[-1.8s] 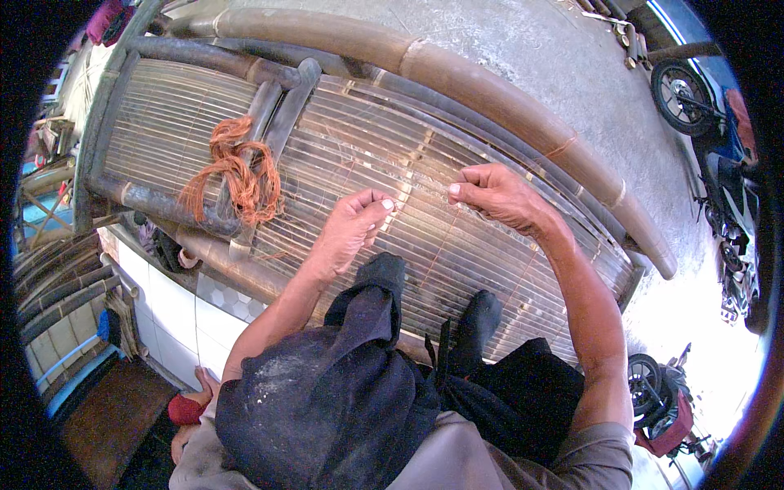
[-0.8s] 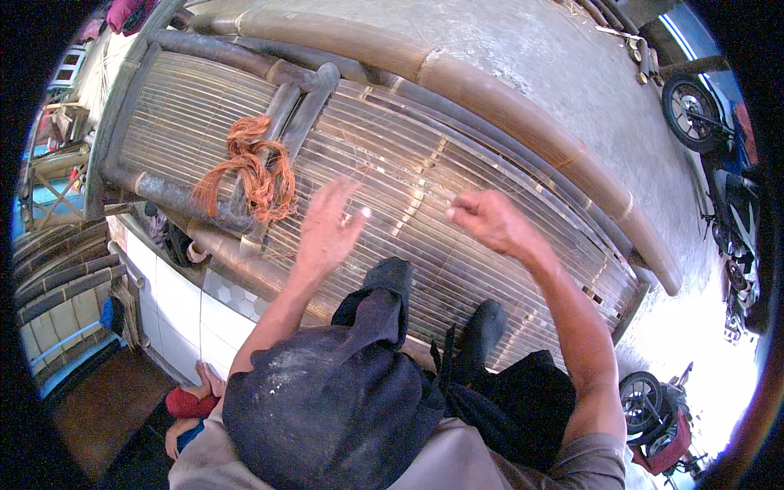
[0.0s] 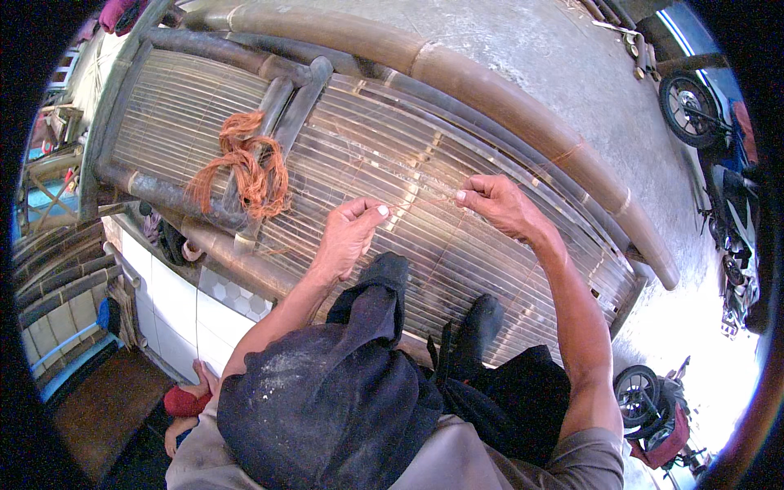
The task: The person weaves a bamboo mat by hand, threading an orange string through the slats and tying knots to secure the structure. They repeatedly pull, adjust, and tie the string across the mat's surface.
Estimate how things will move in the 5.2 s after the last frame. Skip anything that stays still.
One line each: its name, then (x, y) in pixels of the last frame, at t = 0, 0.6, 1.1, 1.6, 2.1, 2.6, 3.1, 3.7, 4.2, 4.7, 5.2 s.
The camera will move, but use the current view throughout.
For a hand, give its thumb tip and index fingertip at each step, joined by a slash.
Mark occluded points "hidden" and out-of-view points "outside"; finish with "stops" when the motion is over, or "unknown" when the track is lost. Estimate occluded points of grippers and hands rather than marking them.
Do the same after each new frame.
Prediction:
thin orange string strand: (439, 206) (436, 198) (445, 184) (444, 181) (438, 185) (438, 184) (439, 193) (424, 181) (414, 189) (421, 190) (416, 202)
left hand: (384, 207)/(389, 211) (403, 202)/(400, 179) (422, 202)/(422, 208) (422, 186)/(423, 193) (419, 186)/(425, 197) (412, 184)/(424, 197) (422, 197)/(428, 208) (402, 184)/(414, 194) (406, 186)/(414, 197) (410, 193)/(422, 204) (398, 187)/(414, 200)
right hand: (459, 195)/(471, 208) (441, 201)/(450, 211) (471, 159)/(476, 176) (464, 168)/(456, 158) (451, 178)/(449, 177) (451, 170)/(452, 191) (448, 167)/(453, 195) (447, 184)/(432, 185) (421, 195)/(417, 185) (430, 177)/(421, 181) (423, 204)/(418, 211)

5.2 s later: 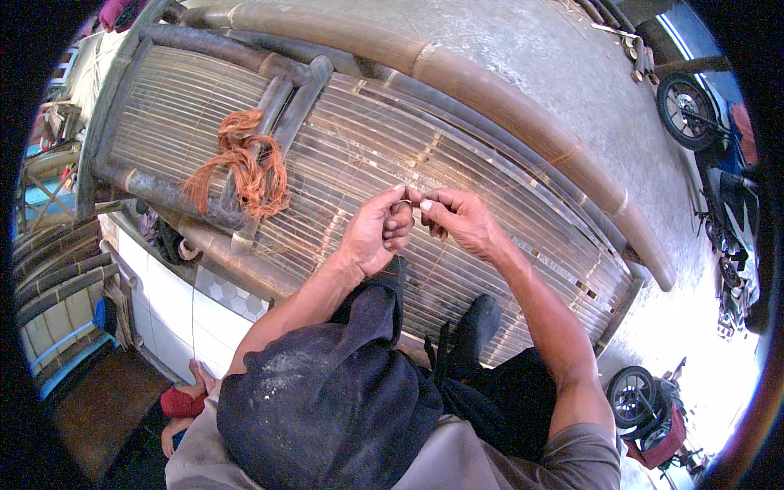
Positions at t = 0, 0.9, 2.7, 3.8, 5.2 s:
thin orange string strand: (415, 202) (395, 231) (384, 199) (395, 210) (389, 196)
left hand: (397, 187)/(414, 200) (371, 194)/(383, 199) (326, 200)/(326, 210) (386, 213)/(387, 214) (383, 193)/(388, 199)
right hand: (423, 204)/(417, 211) (411, 257)/(419, 259) (425, 190)/(421, 207) (400, 203)/(406, 210) (394, 191)/(394, 189)

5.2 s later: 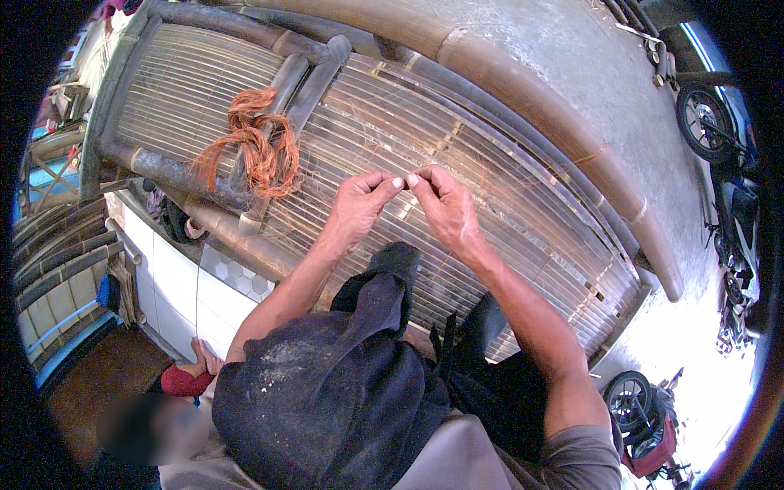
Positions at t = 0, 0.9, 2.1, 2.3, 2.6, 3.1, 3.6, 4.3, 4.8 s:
thin orange string strand: (405, 184) (418, 184) (403, 200) (413, 183) (419, 183) (415, 186) (405, 191) (396, 195) (378, 190)
left hand: (399, 180)/(404, 186) (414, 179)/(418, 188) (385, 173)/(386, 172) (410, 181)/(415, 186) (412, 186)/(417, 193) (409, 187)/(412, 194) (402, 190)/(405, 194) (390, 198)/(391, 203) (379, 232)/(377, 237)
right hand: (412, 178)/(411, 177) (424, 176)/(419, 152) (416, 218)/(430, 219) (416, 185)/(426, 191) (423, 178)/(432, 187) (426, 185)/(418, 162) (412, 195)/(417, 190) (403, 191)/(413, 194) (382, 156)/(380, 149)

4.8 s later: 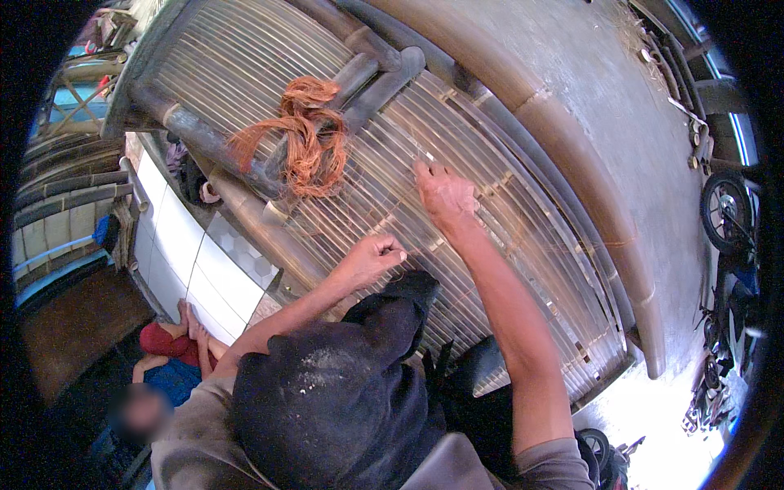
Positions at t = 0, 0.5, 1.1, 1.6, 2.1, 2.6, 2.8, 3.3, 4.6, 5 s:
thin orange string strand: (414, 214) (402, 210) (411, 196) (418, 196) (425, 191) (455, 190) (468, 189) (497, 199) (531, 199) (536, 200)
left hand: (406, 256)/(402, 260) (384, 224)/(383, 228) (386, 193)/(386, 199) (396, 188)/(397, 192) (413, 186)/(414, 191) (441, 175)/(439, 178) (449, 172)/(447, 176) (482, 185)/(481, 187) (523, 199)/(519, 196) (528, 202)/(524, 199)
right hand: (427, 182)/(426, 175) (421, 192)/(431, 191) (436, 198)/(431, 195) (439, 197)/(436, 204) (438, 193)/(444, 199) (471, 202)/(468, 205) (489, 203)/(481, 208) (512, 213)/(517, 215) (541, 202)/(546, 203) (546, 203)/(550, 203)

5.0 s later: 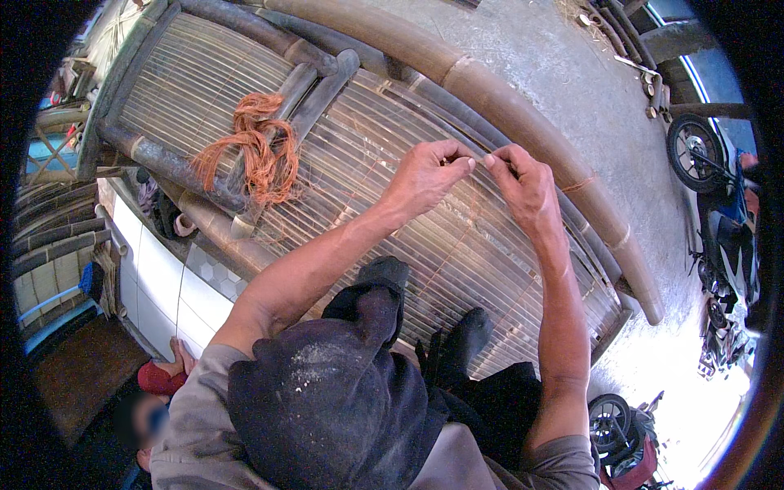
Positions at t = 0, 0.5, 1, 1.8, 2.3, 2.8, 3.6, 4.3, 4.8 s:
thin orange string strand: (480, 162) (483, 163) (493, 161) (474, 163) (455, 137) (433, 148) (428, 173) stops
left hand: (473, 164)/(470, 165) (477, 164)/(474, 164) (477, 165)/(475, 167) (464, 163)/(464, 166) (440, 137)/(437, 146) (427, 143)/(430, 147) (425, 172)/(423, 179) (419, 169)/(421, 177) (420, 176)/(418, 167)
right hand: (490, 160)/(495, 161) (489, 161)/(496, 165) (505, 156)/(507, 142) (485, 164)/(491, 162) (476, 138)/(481, 136) (432, 161)/(442, 162) (432, 173)/(433, 173) (425, 180)/(425, 177) (427, 180)/(430, 178)

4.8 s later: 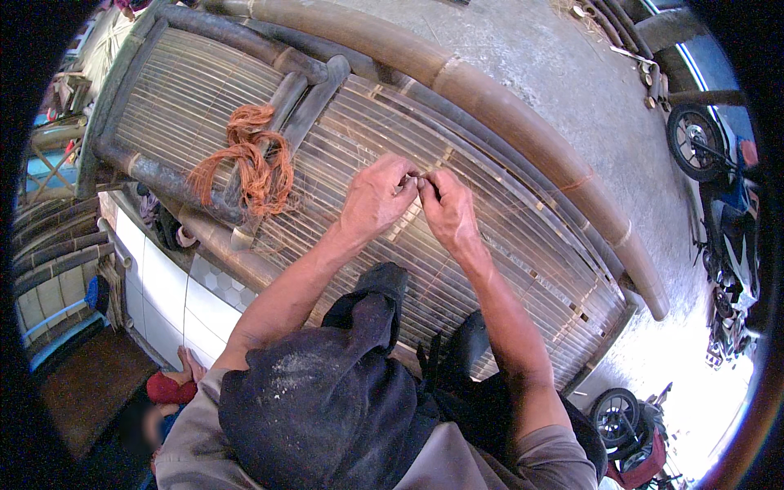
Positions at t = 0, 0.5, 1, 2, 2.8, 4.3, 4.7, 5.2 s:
thin orange string strand: (418, 180) (412, 177) (408, 184) (392, 259) (414, 275) hidden hidden hidden
left hand: (414, 182)/(412, 172) (409, 176)/(412, 184) (403, 182)/(405, 183) (393, 281)/(379, 293) (357, 283)/(347, 282) (278, 171)/(268, 170) (262, 163)/(257, 170) (266, 154)/(268, 164)
right hand: (422, 184)/(425, 183) (418, 182)/(423, 175) (411, 189)/(418, 185) (377, 224)/(376, 248) (488, 215)/(485, 237) (370, 166)/(381, 156) (307, 165)/(323, 162) (335, 150)/(332, 153)

